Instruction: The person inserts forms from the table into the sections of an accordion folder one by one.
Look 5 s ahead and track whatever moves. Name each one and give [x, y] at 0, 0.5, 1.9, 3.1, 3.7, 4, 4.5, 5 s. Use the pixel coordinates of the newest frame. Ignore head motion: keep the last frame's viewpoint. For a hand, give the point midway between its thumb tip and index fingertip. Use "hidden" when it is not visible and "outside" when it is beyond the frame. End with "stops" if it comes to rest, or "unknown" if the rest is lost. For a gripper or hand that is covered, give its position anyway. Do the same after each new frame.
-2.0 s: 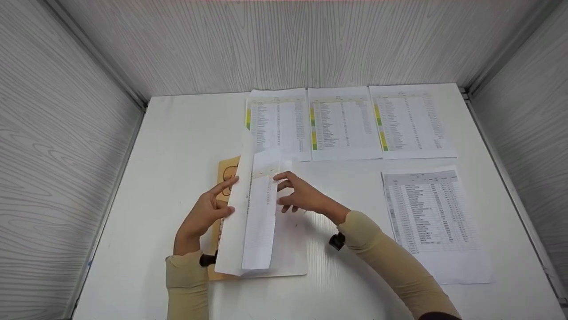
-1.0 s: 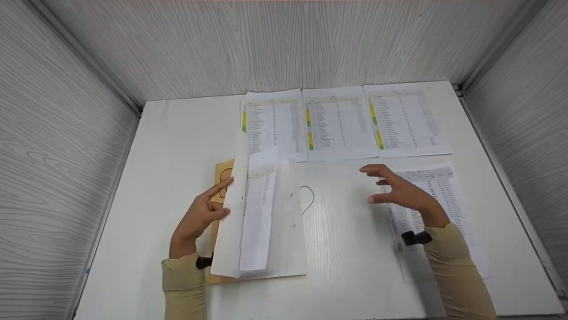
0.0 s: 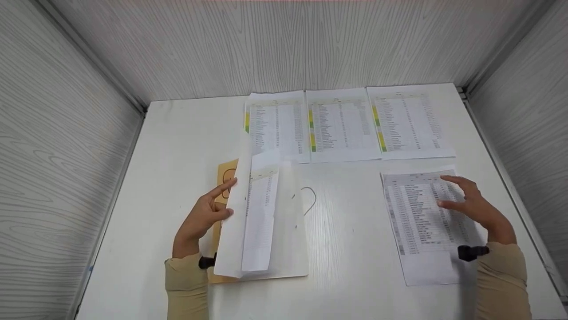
form with grey table: [431, 222] [431, 222] [431, 221] [431, 198] [421, 178] [411, 172] [372, 183] [346, 190]
right hand: [437, 184] [446, 190] [443, 200] [448, 176] [443, 161] [432, 156] [396, 159] [368, 165]

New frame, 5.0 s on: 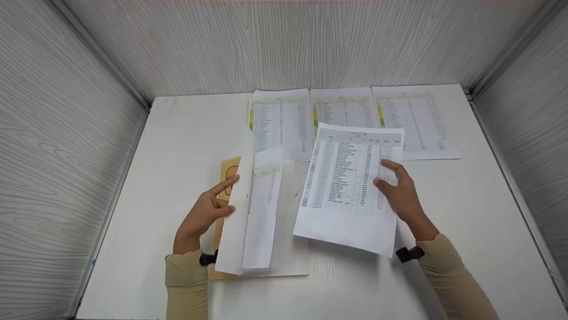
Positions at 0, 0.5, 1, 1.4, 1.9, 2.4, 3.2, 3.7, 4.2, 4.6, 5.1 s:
form with grey table: [351, 188] [329, 194] [320, 204] [314, 207] [300, 208] [293, 209] [292, 210] [288, 211] stops
right hand: [373, 164] [349, 170] [337, 177] [331, 180] [311, 181] [293, 183] [298, 185] [286, 187] [284, 188] [280, 188] [283, 200]

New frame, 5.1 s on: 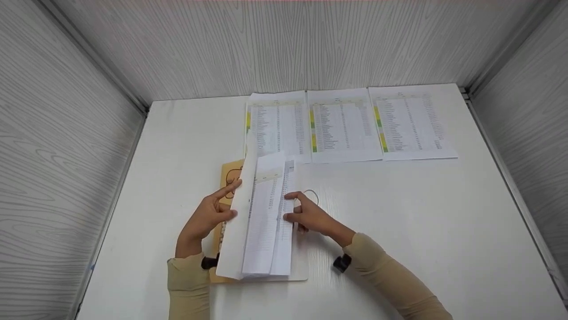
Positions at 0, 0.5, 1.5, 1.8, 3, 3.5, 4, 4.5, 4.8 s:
form with yellow-green stripe: [343, 124] [343, 124] [343, 124] [343, 124] [343, 125] [346, 133] [351, 146] [348, 162] [348, 160]
right hand: [280, 203] [276, 203] [298, 186] [319, 167] [349, 164] [353, 175] [360, 192] [363, 204] [374, 178]

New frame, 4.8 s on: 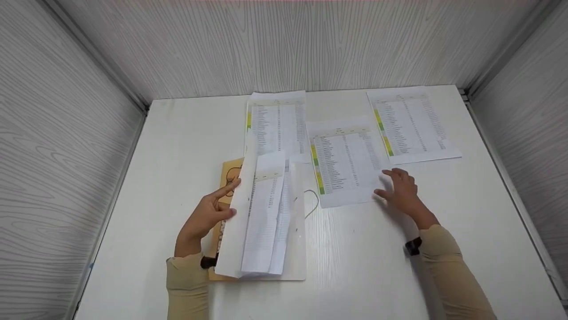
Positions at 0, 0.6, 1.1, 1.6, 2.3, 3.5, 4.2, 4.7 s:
form with yellow-green stripe: [349, 160] [348, 160] [348, 164] [348, 166] [357, 172] [347, 176] [325, 185] [320, 193]
right hand: [375, 178] [370, 174] [374, 178] [371, 173] [377, 179] [373, 188] [350, 194] [345, 201]

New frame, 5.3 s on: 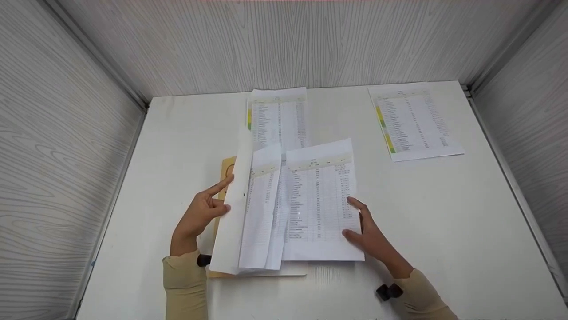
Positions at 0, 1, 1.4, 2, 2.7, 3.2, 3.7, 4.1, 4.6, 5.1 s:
form with yellow-green stripe: [318, 201] [305, 210] [300, 211] [301, 211] [294, 210] stops
right hand: [340, 210] [320, 216] [309, 216] [310, 200] [298, 200] [303, 196] [295, 196] [291, 197] [310, 186] [353, 159]

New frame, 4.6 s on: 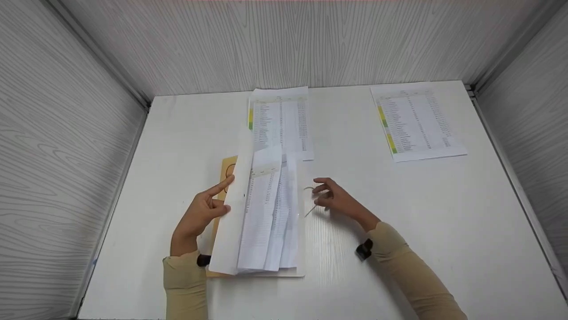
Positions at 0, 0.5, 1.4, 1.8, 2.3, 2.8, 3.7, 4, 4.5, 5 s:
form with yellow-green stripe: [416, 121] [416, 121] [416, 121] [417, 119] [414, 128] [412, 140] [408, 149] [400, 158] [389, 175] [390, 182]
right hand: [311, 186] [355, 159] [389, 156] [390, 163] [386, 170] [379, 180] [383, 173] [378, 185] [365, 204] [366, 203]

